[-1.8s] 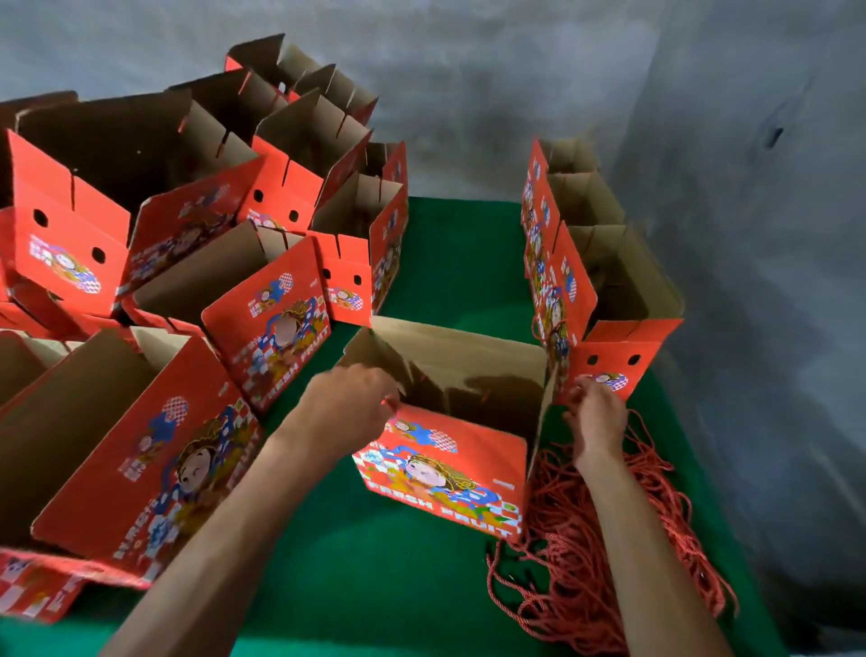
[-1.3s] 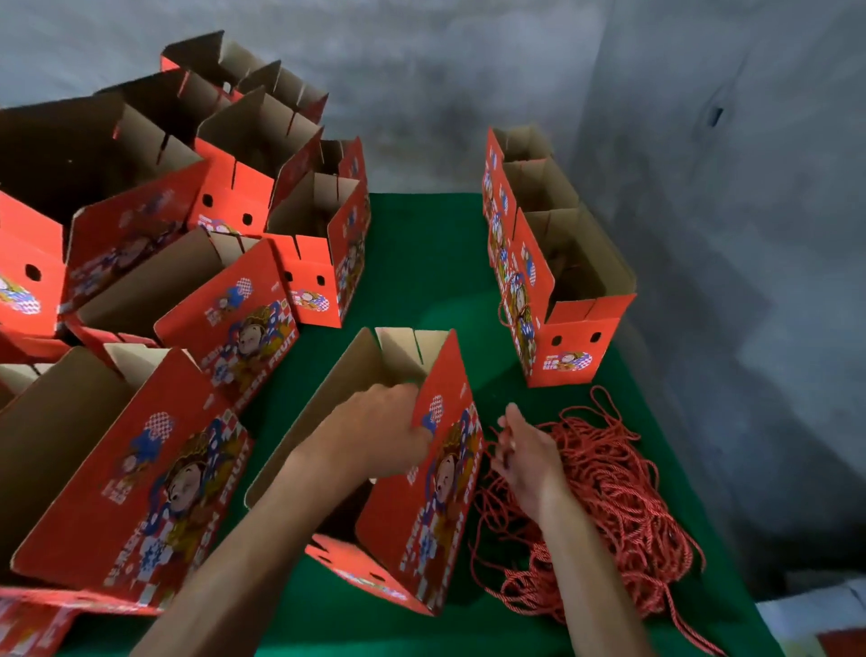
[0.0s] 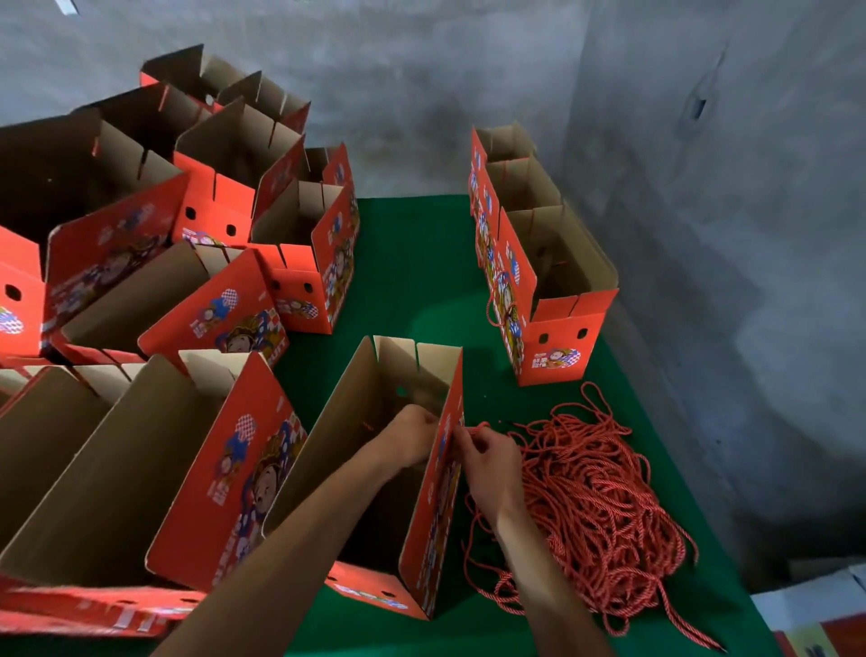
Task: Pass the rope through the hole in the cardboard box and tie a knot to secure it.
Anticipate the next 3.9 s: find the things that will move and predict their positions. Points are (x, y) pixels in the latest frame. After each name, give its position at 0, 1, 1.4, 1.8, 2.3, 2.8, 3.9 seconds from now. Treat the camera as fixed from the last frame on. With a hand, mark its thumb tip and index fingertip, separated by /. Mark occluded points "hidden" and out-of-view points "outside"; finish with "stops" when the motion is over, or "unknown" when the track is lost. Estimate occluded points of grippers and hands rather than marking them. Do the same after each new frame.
red cardboard fruit box: (379, 474) (374, 466) (364, 460) (356, 459) (373, 454) (377, 458) (425, 355)
red rope handle: (484, 428) (540, 467) (491, 457) (469, 459) (465, 456) (462, 455) hidden
left hand: (448, 431)/(447, 448) (434, 451)/(437, 468) (405, 435)/(407, 457) (386, 433)/(394, 459) (431, 484)/(423, 495) (434, 492)/(424, 479) (448, 370)/(448, 371)
right hand: (459, 425)/(451, 448) (643, 489)/(638, 469) (522, 458)/(519, 462) (417, 496)/(413, 500) (434, 498)/(432, 510) (432, 504)/(422, 500) (410, 518)/(410, 446)

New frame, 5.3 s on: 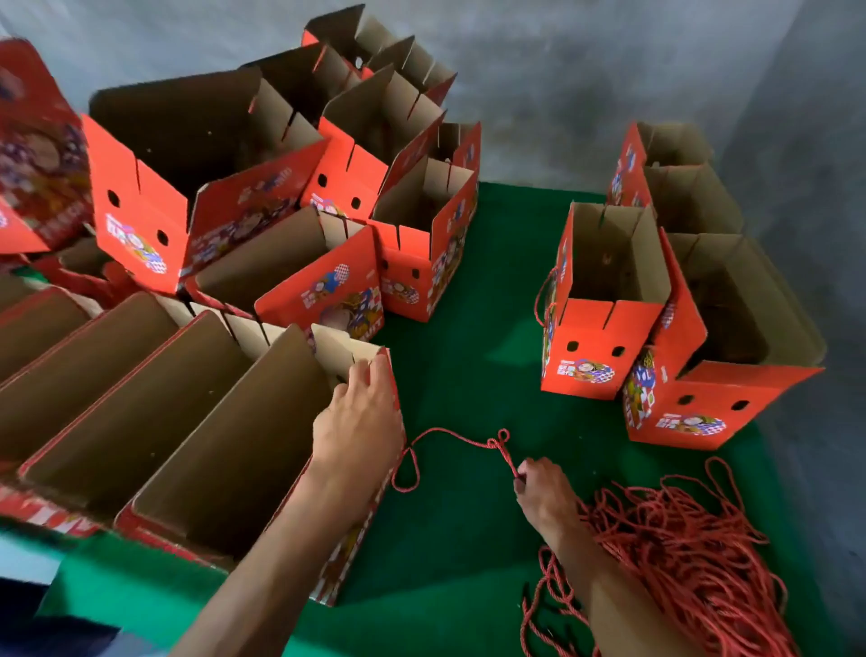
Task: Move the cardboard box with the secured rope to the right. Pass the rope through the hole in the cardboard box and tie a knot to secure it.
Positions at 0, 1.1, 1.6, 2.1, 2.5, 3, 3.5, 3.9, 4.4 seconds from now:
red cardboard fruit box: (271, 454) (382, 556) (383, 539) (378, 526) (378, 537) (387, 530) (380, 542) stops
red rope handle: (457, 438) (490, 472) (490, 472) (483, 480) (480, 510) (483, 563) (483, 528) (479, 510) (492, 518)
left hand: (395, 403)/(382, 349) (475, 470)/(478, 448) (451, 481)/(456, 471) (420, 477)/(433, 473) (430, 483)/(444, 488) (462, 497)/(459, 486) (449, 437)/(462, 482) (451, 500)/(450, 518) (436, 471)/(444, 500)
right hand: (518, 476)/(522, 473) (547, 554)/(546, 536) (530, 558)/(527, 552) (477, 492)/(476, 485) (472, 476)/(462, 487) (472, 482)/(466, 480) (518, 554)/(505, 557) (488, 533)/(478, 554) (465, 565)/(462, 570)

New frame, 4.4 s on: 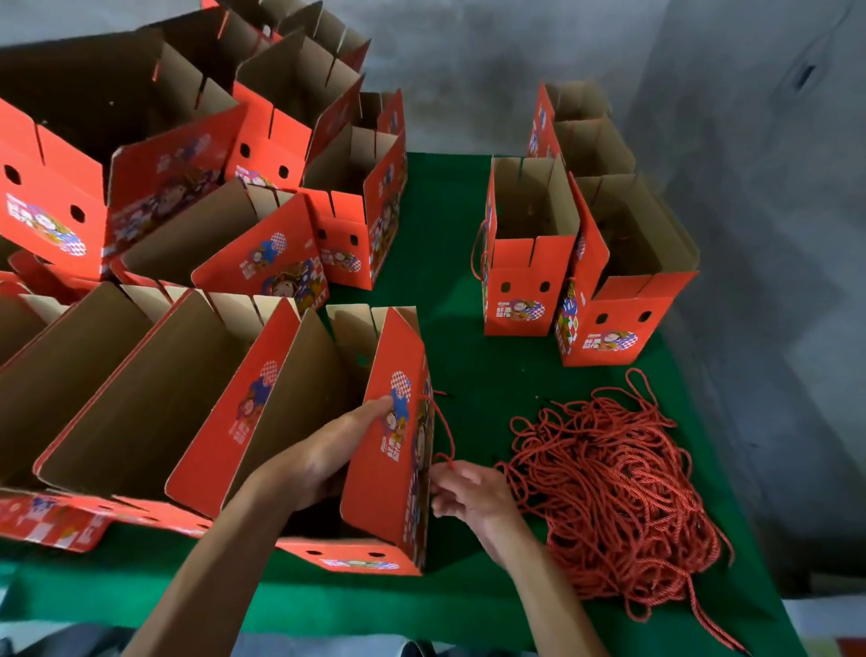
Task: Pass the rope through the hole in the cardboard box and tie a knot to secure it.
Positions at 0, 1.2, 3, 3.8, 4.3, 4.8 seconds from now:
red cardboard fruit box: (345, 440) (358, 433) (451, 420) (418, 389) (413, 449) (408, 444)
red rope handle: hidden hidden hidden hidden (497, 402) (477, 389)
left hand: (391, 393)/(402, 421) (421, 473)/(417, 473) (367, 388)/(381, 382) (472, 363)/(476, 349) (455, 390)/(463, 387) (435, 384)/(446, 405)
right hand: (429, 477)/(427, 484) (421, 471)/(422, 497) (502, 376)/(499, 380) (553, 363)/(551, 352) (491, 397)/(495, 389) (474, 387)/(479, 388)

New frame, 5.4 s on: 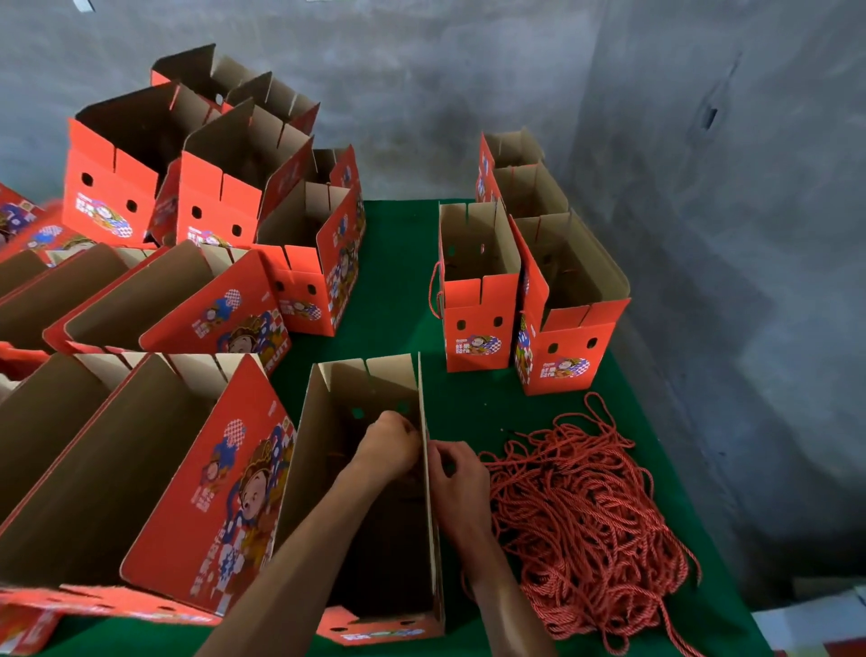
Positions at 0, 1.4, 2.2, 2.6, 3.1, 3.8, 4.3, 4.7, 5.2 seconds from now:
red cardboard fruit box: (365, 494) (351, 485) (339, 483) (326, 477) (329, 477) (333, 473) (340, 463) (423, 418) (466, 377)
red rope handle: (480, 458) (444, 482) (433, 482) (411, 481) (408, 485) (407, 466) hidden hidden hidden
left hand: (416, 435)/(419, 447) (399, 484)/(413, 463) (380, 458)/(377, 471) (351, 422)/(362, 448) (349, 409)/(378, 443) (389, 508)/(386, 505) (384, 471)/(404, 456) (438, 460)/(480, 430) (488, 435)/(484, 402)
right hand: (432, 444)/(425, 445) (459, 561)/(455, 552) (450, 521)/(448, 518) (395, 503)/(394, 495) (389, 504)/(385, 512) (385, 517)/(382, 499) (347, 572)/(376, 474) (397, 522)/(428, 465) (488, 444)/(508, 421)

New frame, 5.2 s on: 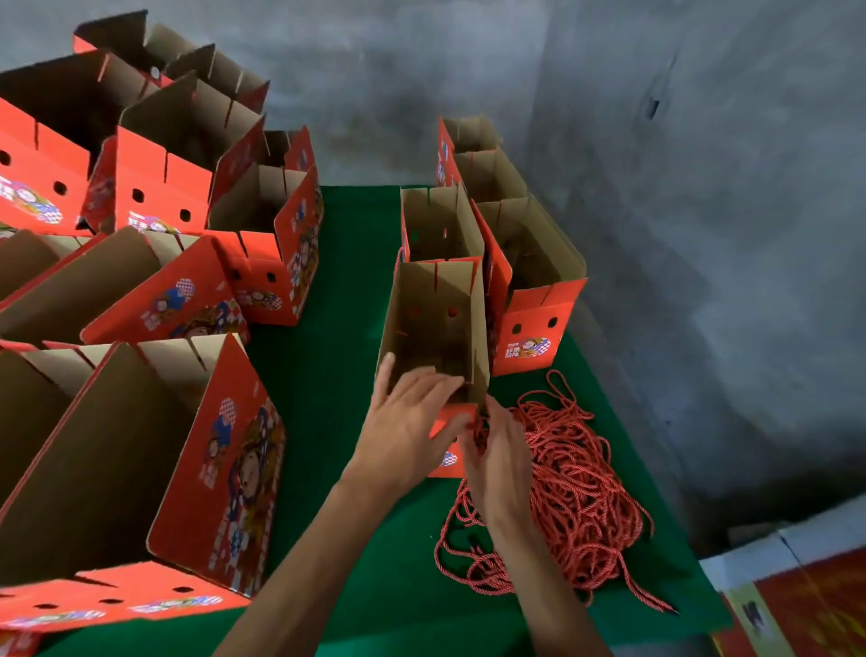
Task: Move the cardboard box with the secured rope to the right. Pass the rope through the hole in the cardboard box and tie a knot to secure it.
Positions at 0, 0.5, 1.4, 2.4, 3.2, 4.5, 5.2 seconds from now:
red cardboard fruit box: (436, 359) (436, 333) (436, 273) stops
red cardboard fruit box: (142, 474) (142, 474) (142, 474) (300, 473) (315, 469) (297, 471) (305, 469)
red rope handle: hidden hidden hidden hidden (446, 559) (425, 542) (425, 530)
left hand: (460, 412)/(455, 381) (411, 366)/(406, 330) (326, 339)/(299, 284) (385, 389)/(371, 386) (400, 406)/(398, 415) (374, 408)/(369, 405) (360, 406)/(365, 425)
right hand: (459, 422)/(477, 398) (433, 393)/(433, 391) (371, 343)/(383, 300) (375, 406)/(370, 376) (439, 523)/(450, 541) (405, 465)/(406, 458) (395, 429)/(388, 429)

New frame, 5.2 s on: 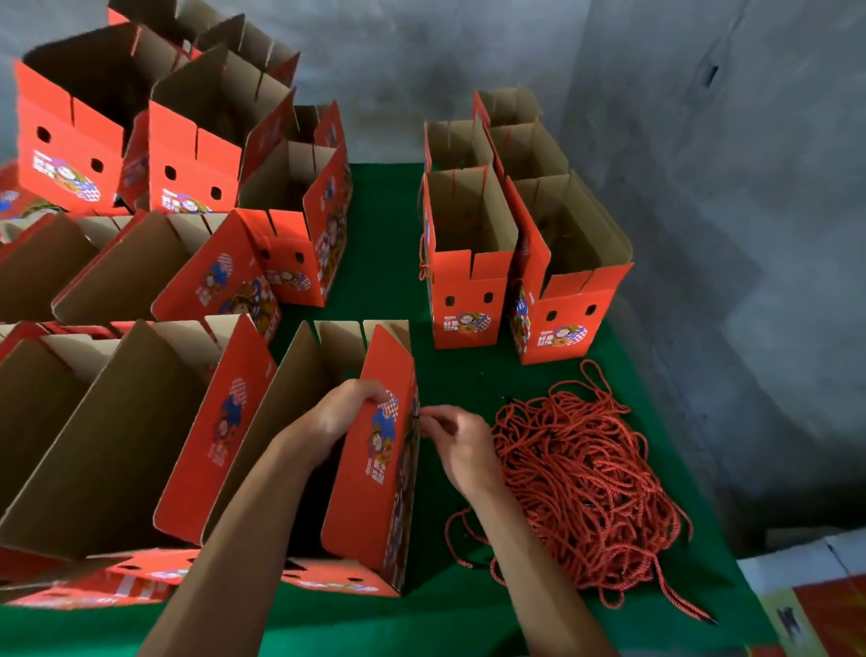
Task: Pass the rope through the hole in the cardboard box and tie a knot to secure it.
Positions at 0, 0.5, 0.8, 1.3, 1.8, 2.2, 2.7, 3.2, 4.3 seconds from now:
red cardboard fruit box: (332, 458) (332, 461) (332, 457) (332, 457) (332, 460) (329, 455) (337, 453) (341, 453) (364, 439)
red rope handle: (451, 522) (454, 516) (455, 519) (453, 513) (452, 496) (428, 474) (433, 460) (436, 454) (442, 447)
left hand: (387, 393)/(392, 412) (400, 354)/(411, 392) (402, 382)/(410, 418) (403, 426)/(396, 431) (420, 421)/(414, 454) (382, 433)/(396, 454) (378, 420)/(395, 441) (408, 455)/(407, 485) (435, 436)/(459, 432)
right hand: (422, 417)/(415, 417) (422, 411)/(411, 421) (415, 409)/(403, 421) (447, 459)/(448, 470) (469, 577)/(477, 567) (417, 497)/(413, 506) (416, 482)/(403, 505) (414, 489)/(410, 505) (378, 568)/(425, 465)

